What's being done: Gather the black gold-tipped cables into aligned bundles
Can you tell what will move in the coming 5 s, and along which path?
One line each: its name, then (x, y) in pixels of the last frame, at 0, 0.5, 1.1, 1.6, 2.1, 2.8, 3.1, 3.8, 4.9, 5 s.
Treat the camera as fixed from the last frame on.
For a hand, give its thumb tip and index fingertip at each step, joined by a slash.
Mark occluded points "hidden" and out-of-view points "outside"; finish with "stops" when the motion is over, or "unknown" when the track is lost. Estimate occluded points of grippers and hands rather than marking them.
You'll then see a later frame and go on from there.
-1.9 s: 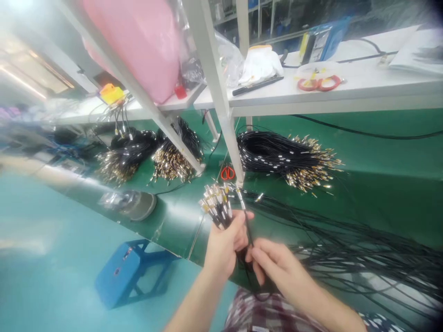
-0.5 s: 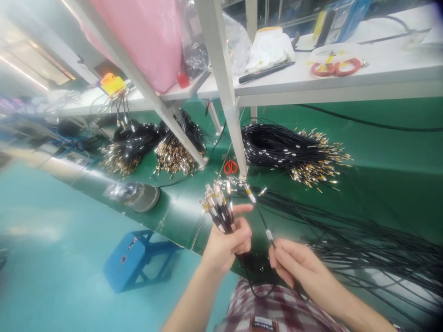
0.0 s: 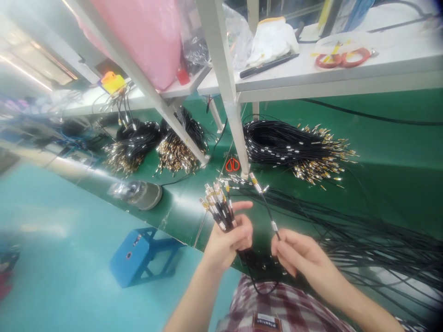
bundle of black gold-tipped cables: (226, 219) (218, 215) (225, 214) (239, 242) (238, 245) (244, 232) (244, 233) (238, 235) (249, 248) (249, 248)
black gold-tipped cable: (277, 232) (271, 238) (251, 238) (246, 231) hidden hidden hidden hidden hidden hidden
left hand: (251, 229)/(251, 205) (233, 205)/(245, 204) (241, 207)/(255, 211) (241, 208)/(250, 212) (229, 205)/(245, 214) (241, 214)/(248, 214) (241, 212)/(243, 221) (215, 203)/(210, 220) (247, 204)/(249, 210) (245, 202)/(246, 212)
right hand: (276, 242)/(276, 260) (270, 247)/(272, 266) (249, 242)/(253, 263) (245, 231)/(246, 228) (272, 264)/(279, 265) (232, 238)/(246, 245) unknown

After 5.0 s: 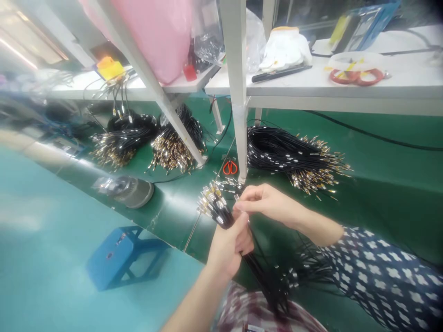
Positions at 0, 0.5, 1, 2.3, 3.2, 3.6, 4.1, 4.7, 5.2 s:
bundle of black gold-tipped cables: (251, 262) (253, 270) (258, 276) (250, 272) (232, 246) (234, 246) (251, 265) (249, 270) (246, 268)
black gold-tipped cable: (255, 240) (260, 241) (262, 250) (247, 233) hidden hidden hidden hidden hidden
black gold-tipped cable: hidden hidden hidden hidden (259, 200) (283, 219) (260, 240) (268, 243) (261, 250)
left hand: (248, 212)/(247, 221) (260, 225)/(257, 222) (259, 228)/(250, 232) (238, 214)/(253, 218) (214, 207)/(218, 221) (224, 202)/(230, 202) (257, 218)/(264, 228) (259, 223)/(258, 221) (250, 220)/(248, 221)
right hand: (232, 205)/(237, 211) (233, 208)/(235, 206) (240, 199)/(241, 210) (248, 232)/(249, 238) (262, 201)/(262, 200) (283, 222)/(286, 225) (262, 250)/(267, 263) (263, 252)/(270, 272) (260, 256)/(267, 278)

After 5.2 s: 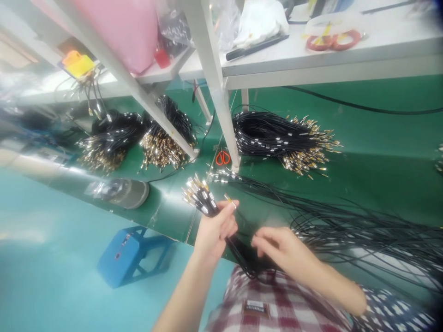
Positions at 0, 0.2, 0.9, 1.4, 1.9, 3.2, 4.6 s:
bundle of black gold-tipped cables: (237, 249) (237, 247) (225, 234) (226, 232) (229, 230) (227, 227) (232, 233)
left hand: (237, 204)/(237, 206) (236, 201)/(236, 201) (220, 194)/(227, 201) (232, 199)/(242, 210) (236, 197)/(244, 209) (225, 193)/(231, 202) (233, 193)/(234, 192)
right hand: (251, 236)/(259, 255) (256, 235)/(263, 254) (258, 242)/(260, 247) (226, 175)/(224, 182) (227, 175)/(228, 183) (247, 175)/(246, 176) (273, 244)/(269, 256)

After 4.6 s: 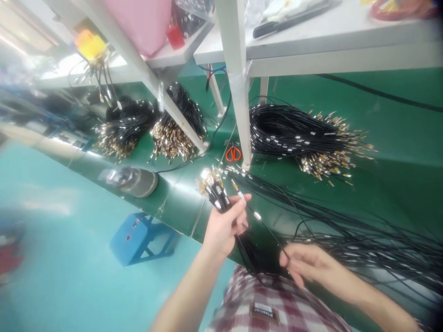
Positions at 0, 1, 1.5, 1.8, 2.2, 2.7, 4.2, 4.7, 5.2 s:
bundle of black gold-tipped cables: (244, 245) (250, 259) (247, 255) (248, 258) (248, 258) (231, 238) (245, 256) (250, 266) (251, 277)
black gold-tipped cable: (273, 236) (267, 241) (262, 231) (256, 231) (257, 229) hidden hidden hidden hidden
black gold-tipped cable: hidden hidden hidden hidden hidden (289, 241) (288, 237) (270, 265) (247, 250)
left hand: (247, 200)/(248, 197) (261, 214)/(253, 219) (249, 207)/(252, 209) (257, 217)/(259, 211) (261, 218)/(262, 218) (230, 203)/(235, 208) (242, 203)/(239, 215) (258, 215)/(255, 208) (245, 221)/(250, 216)
right hand: (288, 261)/(281, 271) (252, 197)/(250, 208) (264, 240)/(266, 246) (263, 236)/(266, 245) (262, 232)/(263, 243) (293, 244)/(292, 245) (293, 246)/(293, 250) (280, 275)/(279, 279) (282, 293)/(279, 301)

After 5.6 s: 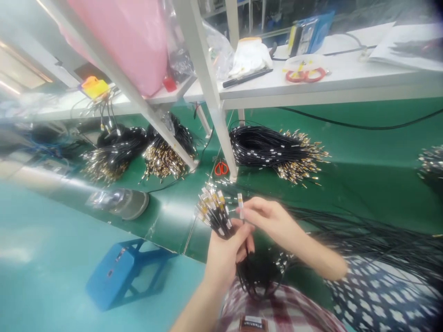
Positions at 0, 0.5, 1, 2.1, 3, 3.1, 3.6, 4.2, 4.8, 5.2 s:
bundle of black gold-tipped cables: (245, 266) (246, 267) (246, 272) (227, 247) (232, 251) (231, 251) (217, 236) (227, 238) (233, 243) (237, 247)
black gold-tipped cable: (246, 243) (250, 242) (257, 219) hidden hidden hidden hidden hidden hidden hidden
black gold-tipped cable: hidden hidden hidden (236, 211) (241, 226) (235, 226) hidden hidden hidden hidden
black gold-tipped cable: hidden hidden hidden hidden hidden hidden (243, 202) (251, 198) (255, 226) (254, 225)
left hand: (251, 223)/(248, 232) (254, 224)/(247, 226) (261, 230)/(260, 234) (223, 207)/(226, 205) (231, 208)/(233, 211) (231, 208)/(234, 209) (209, 207)/(216, 220) (227, 201)/(227, 200) (237, 203)/(232, 207) (242, 205)/(243, 207)
right hand: (245, 213)/(241, 217) (242, 208)/(245, 212) (249, 182)/(251, 189) (234, 215)/(239, 222) (250, 241)/(252, 249) (239, 233)/(247, 249) (246, 205)/(245, 204) (252, 204)/(255, 207) (261, 235)/(266, 242) (257, 230)/(261, 237)

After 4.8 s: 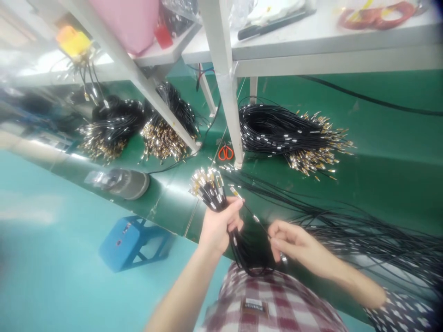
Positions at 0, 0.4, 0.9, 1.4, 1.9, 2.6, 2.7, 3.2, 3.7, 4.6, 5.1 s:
bundle of black gold-tipped cables: (237, 245) (241, 250) (228, 250) (214, 247) (228, 246) (227, 243) (224, 243) (221, 233) (228, 236) (223, 236) (213, 219)
black gold-tipped cable: hidden hidden hidden (228, 224) (251, 216) (241, 216) hidden hidden hidden hidden hidden
black gold-tipped cable: hidden hidden hidden hidden hidden hidden hidden (251, 189) (233, 209) hidden hidden
left hand: (244, 200)/(237, 202) (249, 203)/(249, 203) (220, 205)/(224, 208) (202, 217)/(205, 228) (229, 203)/(230, 198) (228, 201)/(230, 203) (221, 201)/(223, 204) (210, 195)/(212, 204) (232, 196)/(233, 200) (225, 195)/(227, 193) (201, 189)/(202, 198)
right hand: (269, 238)/(272, 242) (265, 233)/(268, 237) (261, 232)/(266, 235) (230, 230)/(233, 229) (253, 229)/(261, 243) (246, 224)/(249, 229) (258, 231)/(262, 234) (253, 192)/(255, 195) (232, 219)/(236, 220) (241, 205)/(242, 218) (250, 200)/(257, 211)

